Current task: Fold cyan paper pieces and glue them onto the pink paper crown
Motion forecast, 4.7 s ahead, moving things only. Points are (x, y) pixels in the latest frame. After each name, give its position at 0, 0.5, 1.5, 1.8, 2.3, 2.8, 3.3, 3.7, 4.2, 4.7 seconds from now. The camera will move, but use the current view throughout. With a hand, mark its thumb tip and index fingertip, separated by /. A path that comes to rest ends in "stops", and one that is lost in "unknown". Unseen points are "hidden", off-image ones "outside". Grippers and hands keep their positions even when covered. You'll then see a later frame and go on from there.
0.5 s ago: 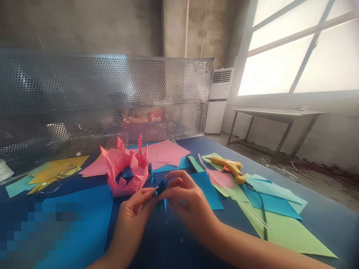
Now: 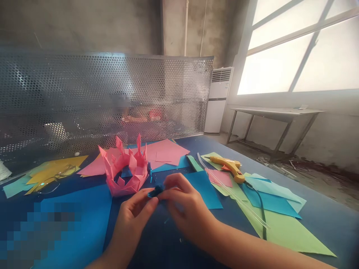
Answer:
folded cyan paper piece: (157, 192) (160, 192) (168, 187) (169, 189) (164, 194) (159, 194) (150, 193) (151, 200) (152, 198) (152, 201)
left hand: (158, 196)/(161, 193) (161, 201)/(163, 187) (163, 206)/(163, 179) (161, 209)/(162, 181) (164, 201)/(158, 179) (153, 191)/(151, 181) (146, 195)/(142, 182) (157, 198)/(154, 184) (161, 200)/(158, 204) (163, 203)/(158, 208)
right hand: (168, 199)/(155, 202) (159, 196)/(159, 200) (165, 191)/(162, 194) (166, 194)/(168, 198) (165, 193)/(169, 187) (158, 199)/(157, 193) (158, 204)/(150, 193) (163, 209)/(158, 213) (162, 208)/(158, 210) (168, 206)/(161, 209)

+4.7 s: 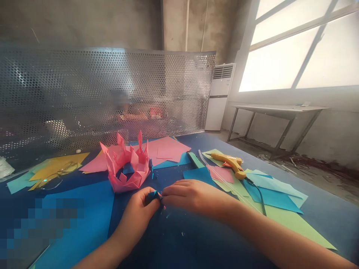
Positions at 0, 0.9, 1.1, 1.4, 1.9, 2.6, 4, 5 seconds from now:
folded cyan paper piece: (154, 197) (157, 194) (155, 196) (156, 197) (156, 200) (158, 198) (156, 198) (152, 188)
left hand: (164, 199)/(160, 203) (167, 194)/(165, 202) (167, 197)/(162, 206) (166, 198)/(161, 207) (166, 200)/(156, 212) (166, 201)/(163, 204) (168, 200)/(164, 209) (163, 194)/(154, 180)
right hand: (170, 201)/(163, 204) (167, 200)/(163, 196) (166, 205)/(162, 199) (163, 207)/(163, 201) (161, 212)/(164, 207) (164, 202)/(168, 202) (171, 197)/(166, 196) (160, 191)/(163, 199)

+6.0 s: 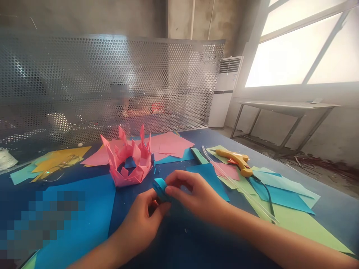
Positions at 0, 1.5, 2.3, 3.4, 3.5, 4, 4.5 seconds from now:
folded cyan paper piece: (161, 189) (163, 185) (166, 184) (167, 188) (166, 188) (167, 188) (159, 179)
left hand: (171, 201)/(171, 205) (164, 186)/(158, 182) (163, 191)/(164, 187) (164, 187)/(162, 178) (165, 187)/(163, 179) (165, 187)/(165, 180) (158, 180)/(157, 175)
right hand: (166, 189)/(165, 190) (176, 184)/(165, 190) (178, 182)/(165, 194) (171, 186)/(167, 188) (171, 186)/(167, 188) (171, 185)/(173, 191) (173, 191)/(160, 183)

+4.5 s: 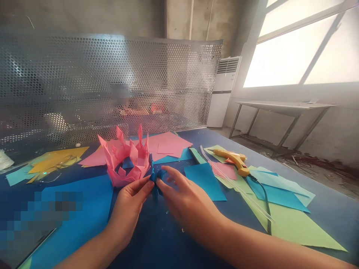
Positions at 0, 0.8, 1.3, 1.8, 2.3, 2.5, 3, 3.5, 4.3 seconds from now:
folded cyan paper piece: (156, 179) (157, 181) (157, 184) (160, 185) (161, 188) (160, 188) (163, 190) (161, 189) (156, 182)
left hand: (155, 180)/(154, 175) (156, 183)/(159, 176) (159, 186)/(160, 175) (163, 190)/(160, 177) (164, 192)/(163, 180) (165, 193)/(163, 181) (166, 194)/(165, 186) (166, 192)/(159, 175) (158, 185)/(150, 169)
right hand: (170, 190)/(158, 182) (165, 192)/(159, 191) (164, 197)/(160, 195) (166, 188)/(166, 190) (171, 189)/(168, 191) (172, 190)/(167, 192) (173, 185)/(168, 189) (172, 191)/(170, 193) (168, 190)/(157, 194)

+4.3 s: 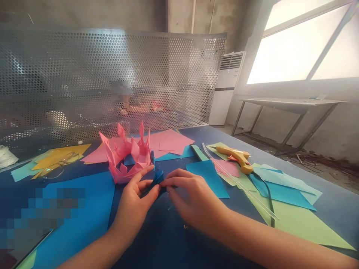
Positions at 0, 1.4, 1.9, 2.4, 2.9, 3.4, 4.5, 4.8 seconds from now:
folded cyan paper piece: (158, 179) (159, 184) (159, 184) (157, 189) (156, 184) stops
left hand: (160, 182)/(152, 166) (162, 185)/(158, 169) (163, 185)/(158, 170) (169, 196)/(158, 169) (164, 186)/(154, 166) (160, 181)/(143, 164) (167, 191)/(166, 183) (169, 189)/(165, 182)
right hand: (170, 187)/(160, 190) (166, 186)/(174, 184) (168, 188)/(168, 187) (168, 192)/(169, 191) (167, 188)/(166, 183) (167, 190)/(164, 181) (170, 186)/(169, 189) (171, 187)/(167, 186)

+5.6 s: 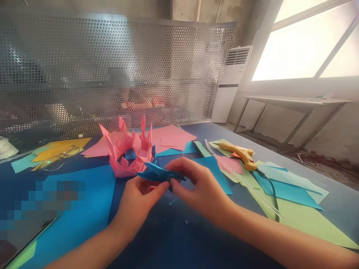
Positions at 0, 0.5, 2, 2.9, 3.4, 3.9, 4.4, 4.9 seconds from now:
folded cyan paper piece: (160, 174) (160, 177) (166, 178) (165, 180) (167, 185) (157, 181) (157, 187) (163, 182)
left hand: (171, 180)/(169, 176) (162, 176)/(159, 176) (163, 173)/(165, 176) (169, 180)/(166, 186) (170, 183)/(169, 183) (162, 182)/(166, 183) (160, 176)/(160, 190) (164, 180)/(159, 194)
right hand: (174, 180)/(167, 173) (176, 185)/(162, 174) (173, 170)/(170, 155) (171, 185)/(165, 162) (172, 176)/(172, 165) (166, 186)/(165, 177) (171, 185)/(168, 188) (167, 189)/(172, 195)

